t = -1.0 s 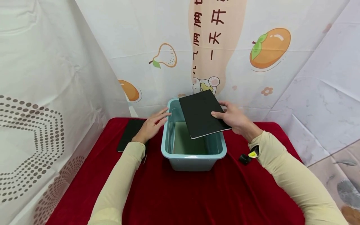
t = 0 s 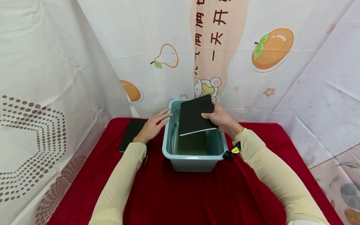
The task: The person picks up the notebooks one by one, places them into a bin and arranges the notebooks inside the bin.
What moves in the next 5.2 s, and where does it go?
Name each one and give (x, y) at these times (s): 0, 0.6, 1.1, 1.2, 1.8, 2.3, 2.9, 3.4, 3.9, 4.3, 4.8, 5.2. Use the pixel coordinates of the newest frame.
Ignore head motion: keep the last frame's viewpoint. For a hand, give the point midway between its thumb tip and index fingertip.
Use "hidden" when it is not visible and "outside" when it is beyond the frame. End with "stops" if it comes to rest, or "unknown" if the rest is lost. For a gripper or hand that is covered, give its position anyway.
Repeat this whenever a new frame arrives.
black notebook: (197, 116) (194, 119) (192, 121) (191, 122) (187, 124) (187, 126) (187, 128) (188, 131) (190, 132) (191, 134) (191, 138) (192, 138)
right hand: (202, 109) (199, 112) (196, 115) (196, 116) (195, 114) (194, 116) (193, 117) (195, 121) (196, 122) (195, 122) (193, 120) (192, 117)

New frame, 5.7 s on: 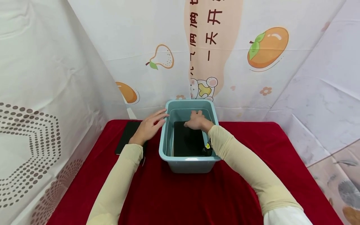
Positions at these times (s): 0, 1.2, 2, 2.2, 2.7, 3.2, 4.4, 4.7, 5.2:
left hand: (165, 118) (162, 110) (154, 108) (152, 108) unknown
right hand: (187, 117) (190, 103) (205, 115) (208, 119) (211, 125) stops

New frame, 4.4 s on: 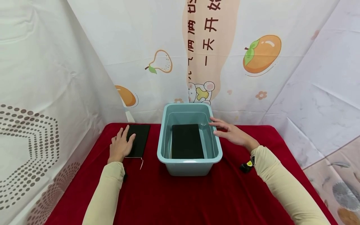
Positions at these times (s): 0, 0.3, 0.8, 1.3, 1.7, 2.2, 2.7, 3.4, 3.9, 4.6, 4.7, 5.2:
left hand: (128, 130) (127, 133) (121, 139) (122, 147) (121, 148) (122, 147) (121, 144) (122, 145) (120, 142) (122, 140) stops

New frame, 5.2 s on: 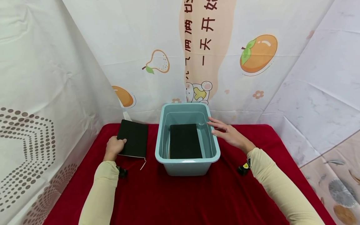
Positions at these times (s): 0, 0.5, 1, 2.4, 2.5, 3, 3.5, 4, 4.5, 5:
black notebook with ribbon bookmark: (132, 138) (130, 134) (128, 131) (127, 115) (127, 114) (135, 111) (141, 111) (149, 109) (158, 107) (164, 105)
left hand: (119, 140) (117, 137) (115, 132) (112, 115) (113, 113) (119, 110) (125, 110) (133, 107) (141, 105) (149, 103)

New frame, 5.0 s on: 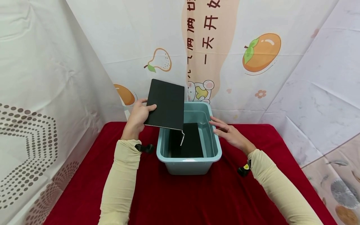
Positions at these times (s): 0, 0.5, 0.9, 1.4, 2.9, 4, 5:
black notebook with ribbon bookmark: (165, 104) (173, 107) (180, 114) (185, 116) (190, 125) (189, 132) (189, 134)
left hand: (151, 102) (160, 101) (166, 105) (171, 106) (178, 114) (177, 118) (178, 120)

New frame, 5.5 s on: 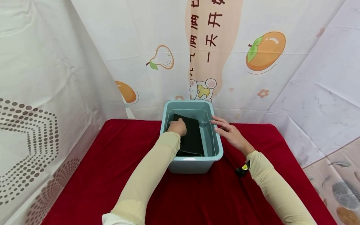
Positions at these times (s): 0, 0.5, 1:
left hand: (180, 124) (179, 122) (185, 117)

